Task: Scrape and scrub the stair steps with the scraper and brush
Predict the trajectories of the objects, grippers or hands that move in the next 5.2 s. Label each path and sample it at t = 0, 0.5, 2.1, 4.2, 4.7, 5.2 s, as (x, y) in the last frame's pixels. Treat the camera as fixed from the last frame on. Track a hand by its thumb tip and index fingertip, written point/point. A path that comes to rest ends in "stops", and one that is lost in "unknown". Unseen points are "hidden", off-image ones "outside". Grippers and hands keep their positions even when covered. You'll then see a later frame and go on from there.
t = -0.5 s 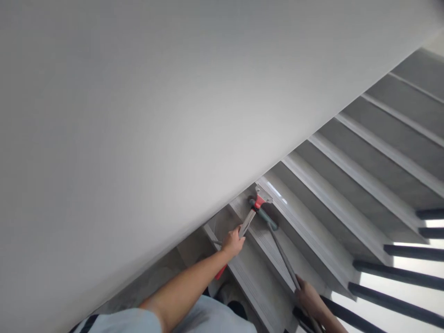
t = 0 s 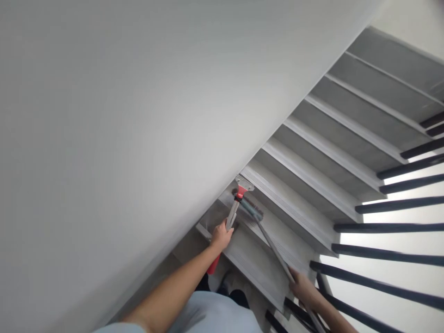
long-handled green scrub brush: (281, 262) (274, 281) (303, 276) (276, 242) (282, 245) (242, 250)
right hand: (293, 286)/(286, 267) (295, 329)/(283, 297) (333, 329)/(316, 297) (284, 254)/(278, 239) (329, 291)/(304, 261) (267, 268)/(251, 250)

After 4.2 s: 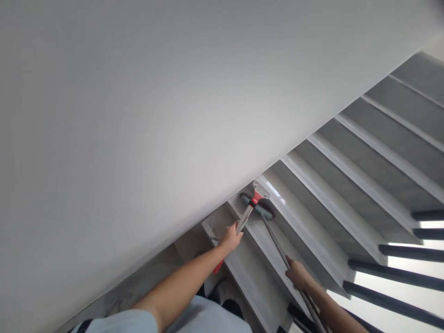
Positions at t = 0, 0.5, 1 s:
long-handled green scrub brush: (284, 260) (292, 265) (247, 258)
right hand: (292, 275)/(286, 258) (342, 332)/(315, 290) (272, 285)/(257, 261)

